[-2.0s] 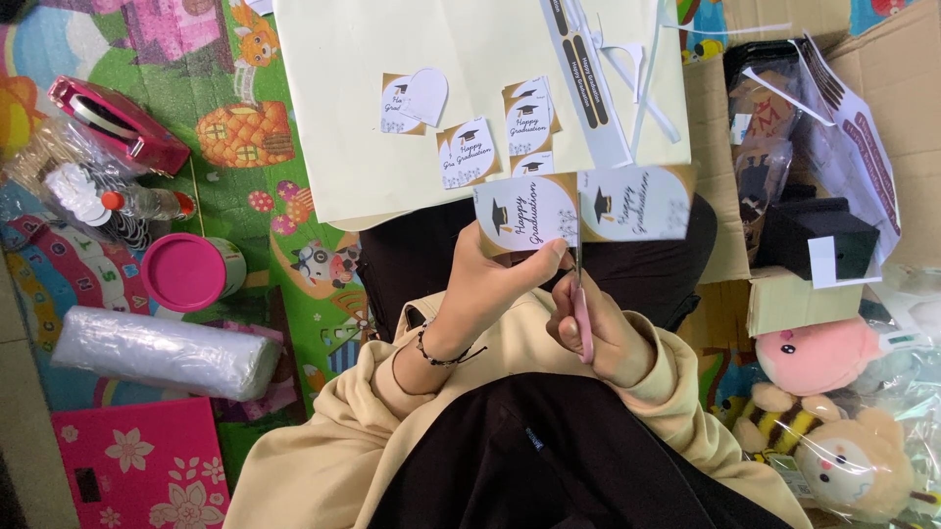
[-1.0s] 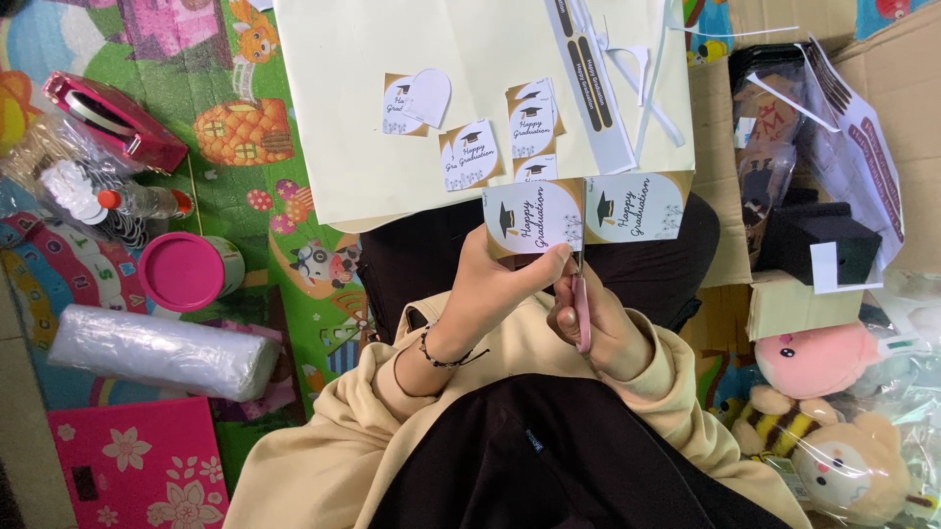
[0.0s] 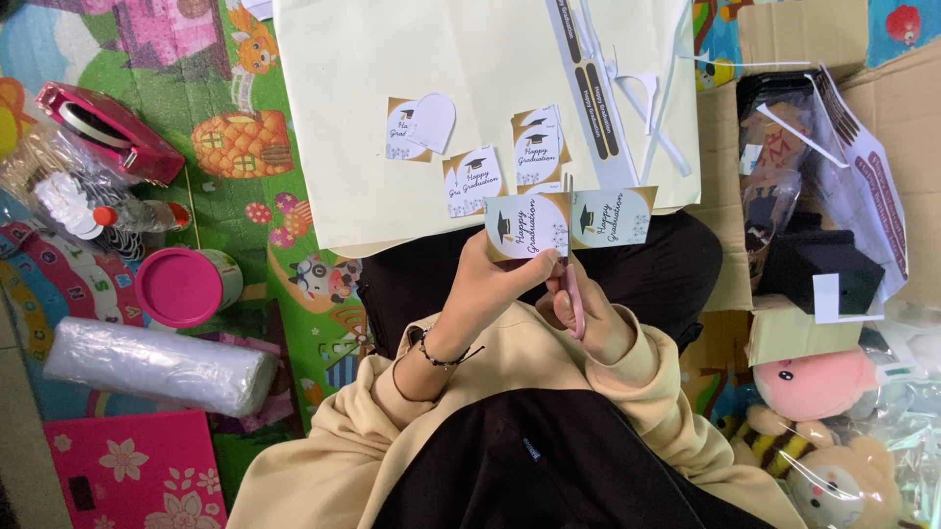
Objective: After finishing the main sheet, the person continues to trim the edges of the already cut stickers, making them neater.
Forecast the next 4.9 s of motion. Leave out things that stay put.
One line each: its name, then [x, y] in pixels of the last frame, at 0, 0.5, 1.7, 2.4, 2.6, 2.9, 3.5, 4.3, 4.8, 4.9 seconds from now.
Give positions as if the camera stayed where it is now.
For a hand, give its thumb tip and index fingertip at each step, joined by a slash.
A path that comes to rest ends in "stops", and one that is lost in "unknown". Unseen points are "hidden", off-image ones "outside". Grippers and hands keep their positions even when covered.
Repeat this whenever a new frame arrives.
pink-handled scissors: [570, 264] [569, 267] [545, 251] [543, 237] [547, 245] [537, 242] [517, 157] [548, 108] [576, 213] [580, 225]
gold and white Happy Graduation sticker: [526, 226] [526, 225] [504, 215] [502, 203] [506, 208] [498, 207] [448, 229] [419, 223] [484, 240] [497, 245]
gold and white Happy Graduation sticker: [613, 217] [620, 218] [575, 213] [563, 199] [559, 204] [543, 201] [557, 202] stops
gold and white Happy Graduation sticker: [478, 173] [478, 173] [478, 173] [478, 173] [478, 173] [478, 173] [478, 173] [497, 146] [515, 155] [515, 155]
left hand: [566, 258]/[546, 251] [565, 258]/[548, 244] [536, 239]/[526, 230] [531, 225]/[520, 214] [536, 231]/[526, 223] [526, 226]/[516, 216] [451, 235]/[456, 223] [431, 228]/[425, 225] [501, 280]/[471, 209] [510, 295]/[483, 202]
right hand: [554, 298]/[542, 263] [551, 302]/[537, 263] [537, 266]/[513, 248] [535, 250]/[520, 243] [538, 253]/[524, 248] [528, 248]/[517, 248] [494, 184]/[522, 174] [521, 135]/[550, 136] [540, 244]/[541, 231] [548, 252]/[550, 243]

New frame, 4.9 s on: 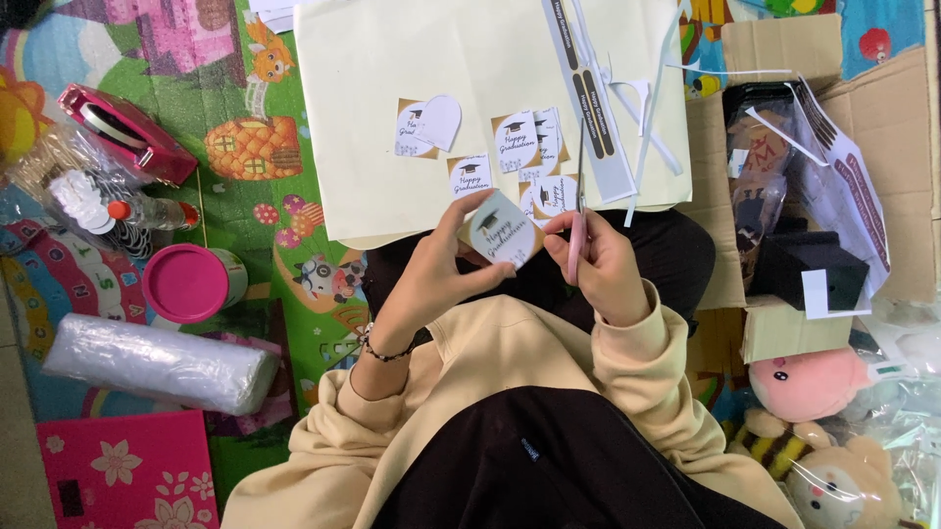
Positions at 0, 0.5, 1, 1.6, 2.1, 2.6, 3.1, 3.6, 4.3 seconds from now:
pink-handled scissors: [578, 213] [663, 215] [649, 229] [616, 320] [616, 333] [620, 335] [612, 331] [607, 328] [604, 334]
gold and white Happy Graduation sticker: [501, 231] [579, 200] [570, 219] [563, 230] [571, 256] [575, 277] [562, 272] [557, 269] [553, 273]
left hand: [514, 274]/[488, 189] [482, 218]/[495, 205] [586, 245]/[591, 197] [587, 250]/[578, 189] [578, 273]/[577, 225] [580, 294]/[583, 249] [568, 288]/[576, 247] [563, 292]/[567, 247] [557, 291]/[561, 246]
right hand: [548, 239]/[550, 231] [608, 234]/[609, 239] [599, 247]/[597, 252] [595, 366]/[584, 353] [592, 380]/[581, 368] [586, 367]/[573, 358] [589, 372]/[583, 368] [584, 360]/[581, 365] [585, 372]/[582, 376]

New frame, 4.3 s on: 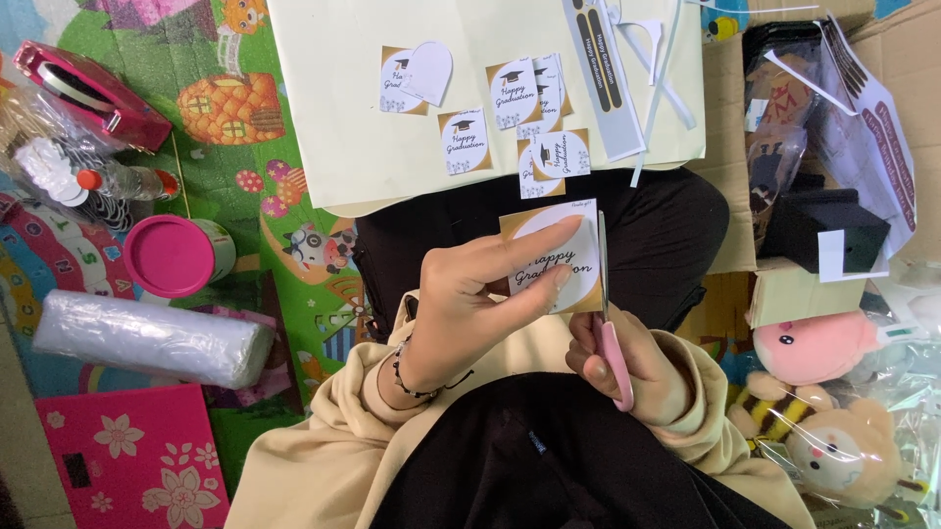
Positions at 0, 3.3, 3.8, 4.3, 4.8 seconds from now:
left hand: [556, 276]/[560, 227] [556, 290]/[564, 248] [562, 290]/[569, 247] unknown

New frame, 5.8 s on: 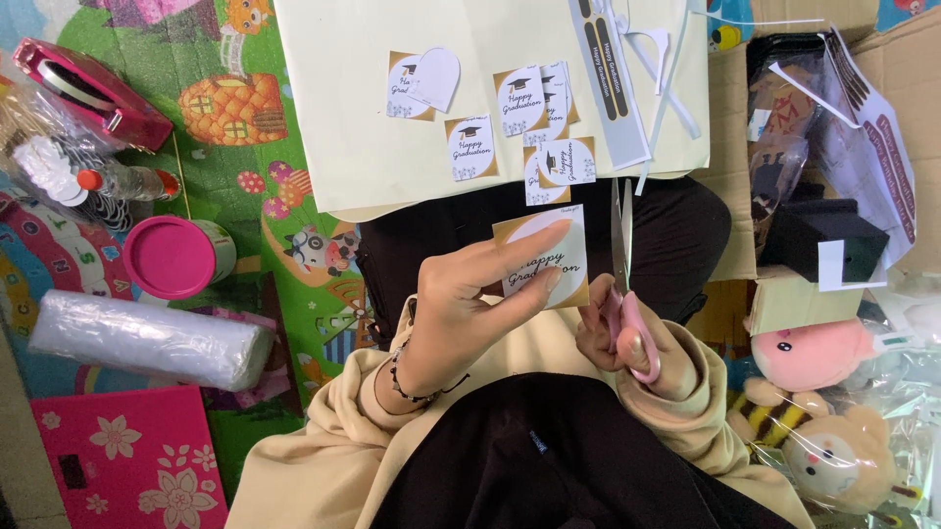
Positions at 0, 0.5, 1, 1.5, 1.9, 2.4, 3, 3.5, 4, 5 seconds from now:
pink-handled scissors: [623, 291] [552, 241] [591, 192] [646, 198] [664, 217] [592, 234] [584, 247] [622, 347] [609, 330] [608, 329]
gold and white Happy Graduation sticker: [541, 259] [404, 176] [523, 197] [571, 206] [545, 204] [515, 182] [493, 196] [548, 229] [552, 221] [555, 223]
left hand: [548, 279]/[552, 234] [449, 173]/[361, 94] [540, 188]/[526, 153] [471, 160]/[494, 131] [558, 185]/[546, 206] [514, 162]/[506, 182] [488, 191]/[482, 151] [582, 268]/[581, 228] [576, 260]/[586, 227] [577, 259]/[587, 233]
right hand: [623, 326]/[582, 321] [543, 265]/[533, 256] [555, 214]/[557, 208] [599, 224]/[606, 235] [617, 232]/[621, 233] [572, 251]/[576, 199] [551, 291]/[549, 266] [615, 405]/[608, 383] [596, 376]/[596, 365] [597, 378]/[596, 365]

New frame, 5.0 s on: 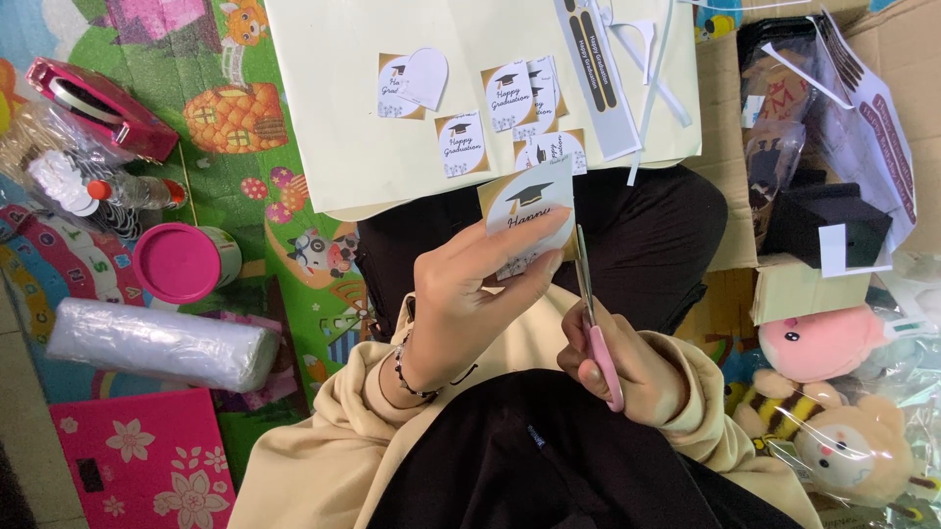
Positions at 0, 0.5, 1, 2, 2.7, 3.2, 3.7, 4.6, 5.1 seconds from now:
pink-handled scissors: [591, 320] [589, 319] [587, 321] [595, 324] [591, 325] [589, 322] [595, 319] [647, 220] [640, 153]
gold and white Happy Graduation sticker: [528, 216] [527, 216] [528, 218] [538, 231] [538, 231] [537, 231] [548, 236] [529, 184] [549, 205]
left hand: [553, 250]/[557, 223] [552, 251]/[556, 223] [551, 253]/[557, 223] [558, 265]/[565, 236] [556, 266]/[565, 238] [556, 265]/[564, 238] [564, 270]/[576, 247] [552, 221]/[461, 102] [567, 238]/[495, 119]
right hand: [579, 368]/[582, 356] [576, 364]/[580, 356] [574, 366]/[582, 356] [582, 376]/[581, 359] [576, 374]/[585, 360] [561, 357]/[584, 355] [563, 357]/[584, 348] [607, 253]/[596, 222] [591, 184]/[600, 193]

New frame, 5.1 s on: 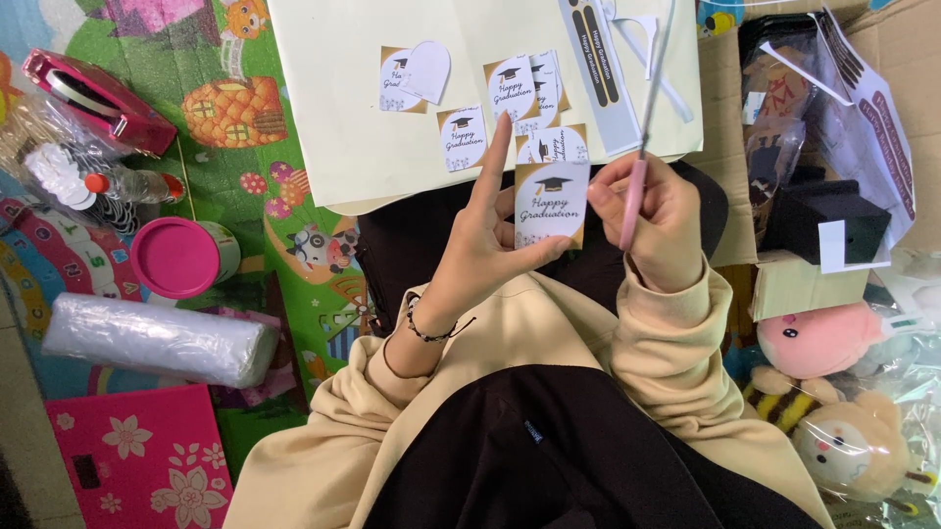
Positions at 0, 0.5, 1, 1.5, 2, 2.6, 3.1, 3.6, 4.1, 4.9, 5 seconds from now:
pink-handled scissors: [641, 156] [675, 170] [671, 111] [581, 74] [563, 141] [645, 143] [713, 154] [675, 159] [627, 155] [570, 120] [566, 118]
gold and white Happy Graduation sticker: [550, 207] [578, 213] [585, 138] [523, 101] [506, 168] [564, 169] [617, 184] [585, 190] [541, 188] [425, 143] [429, 145]
gold and white Happy Graduation sticker: [462, 138] [462, 138] [462, 138] [462, 138] [431, 145] [478, 152] [497, 181] [514, 184] [531, 186] [422, 143] [426, 145]
left hand: [568, 241]/[497, 120] [579, 263]/[525, 137] [463, 165]/[446, 125] [472, 153]/[427, 126] [434, 182]/[406, 126] [505, 182]/[490, 150] [522, 206]/[505, 169] [518, 199]/[517, 171] [532, 198]/[532, 168] [416, 154]/[416, 140] [423, 155]/[422, 143]
right hand: [592, 186]/[601, 195] [614, 205]/[628, 213] [620, 137]/[630, 146] [552, 96]/[560, 101] [531, 161]/[537, 165] [597, 164]/[607, 163] [653, 177]/[664, 182] [616, 183]/[629, 182] [577, 170]/[583, 177] [567, 152]/[577, 125] [567, 150]/[577, 124]

